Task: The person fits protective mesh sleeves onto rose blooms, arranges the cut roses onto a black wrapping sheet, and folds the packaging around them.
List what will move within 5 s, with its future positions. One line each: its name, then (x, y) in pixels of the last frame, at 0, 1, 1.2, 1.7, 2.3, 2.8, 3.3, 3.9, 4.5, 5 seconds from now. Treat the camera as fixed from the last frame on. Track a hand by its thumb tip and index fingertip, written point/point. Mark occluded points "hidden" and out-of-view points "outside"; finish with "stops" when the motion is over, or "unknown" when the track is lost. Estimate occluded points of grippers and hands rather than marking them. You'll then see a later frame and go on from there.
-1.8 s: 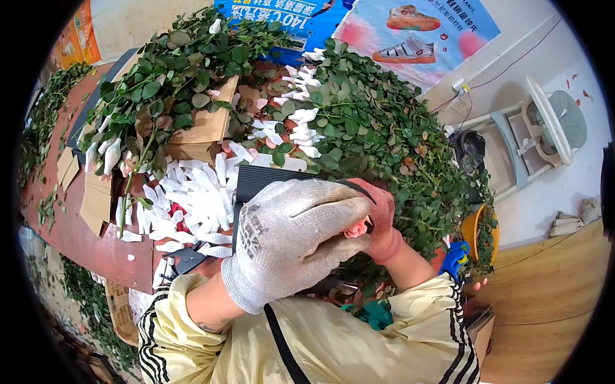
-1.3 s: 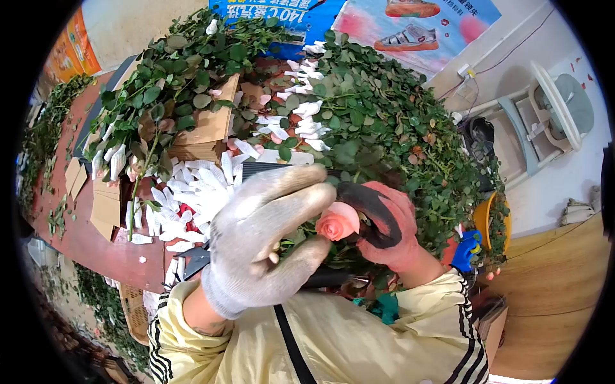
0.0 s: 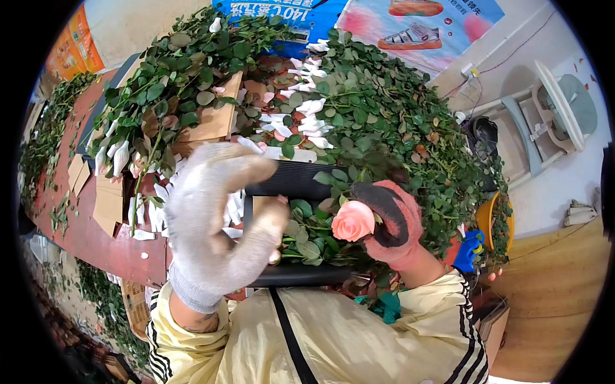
pink rose with leafy stem: (356, 222) (354, 225) (506, 121) (291, 214) (304, 212) (316, 209) stops
bunch of sleeved roses: hidden hidden hidden hidden hidden (363, 89) (341, 83) (376, 60) (376, 60) hidden
bunch of sleeved roses: hidden hidden hidden hidden hidden hidden hidden (346, 107) (346, 102) (402, 38)
left hand: (267, 217)/(266, 182) (341, 241)/(345, 195) (283, 244)/(277, 200) (299, 265)/(279, 233) (283, 252)/(283, 223) (285, 254)/(277, 220) (286, 251)/(278, 217) (286, 250)/(285, 213) (287, 249)/(282, 216) (285, 253)/(277, 219)
right hand: (356, 227)/(353, 191) (366, 215)/(359, 186) (496, 145)/(506, 122) (302, 223)/(290, 206) (292, 218)/(284, 213) (368, 110)/(366, 98) (352, 79)/(352, 79) (349, 105)/(351, 91) (348, 104)/(345, 94) (415, 52)/(417, 42)

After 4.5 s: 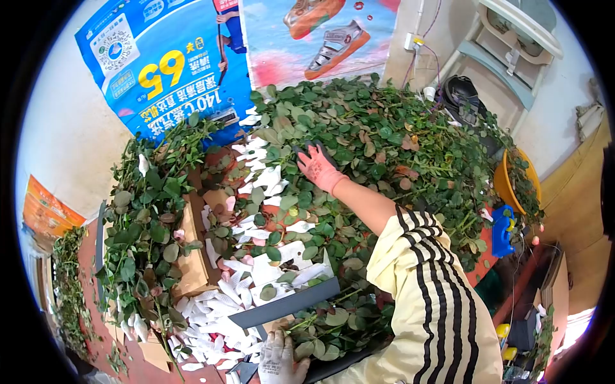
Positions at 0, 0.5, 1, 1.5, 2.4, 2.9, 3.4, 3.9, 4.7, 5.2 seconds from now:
bunch of sleeved roses: (303, 171) (314, 71) (311, 183) (312, 176) stops
leafy rose in white mesh sleeve: hidden hidden hidden (324, 210) (508, 16) (469, 50) (356, 84) (336, 121) stops
leafy rose in white mesh sleeve: hidden hidden hidden hidden hidden hidden hidden (327, 198) (575, 96) (363, 233)
left hand: (306, 361)/(287, 338) (306, 362)/(287, 338) (305, 362)/(286, 339) (304, 362)/(285, 338) (306, 362)/(285, 339) (288, 366)/(271, 345) (296, 366)/(283, 347) (287, 364)/(275, 346) unknown
right hand: (307, 170)/(299, 160) (338, 77)/(333, 63) (336, 215)/(321, 204) (309, 212)/(304, 210) unknown

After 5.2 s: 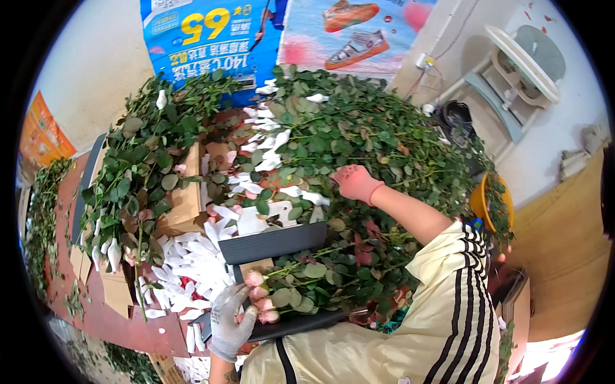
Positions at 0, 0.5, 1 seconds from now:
leafy rose stem: (309, 161) (314, 170) (469, 59)
right hand: (337, 177)/(332, 171) (313, 167)/(310, 164) (478, 59)/(486, 47)

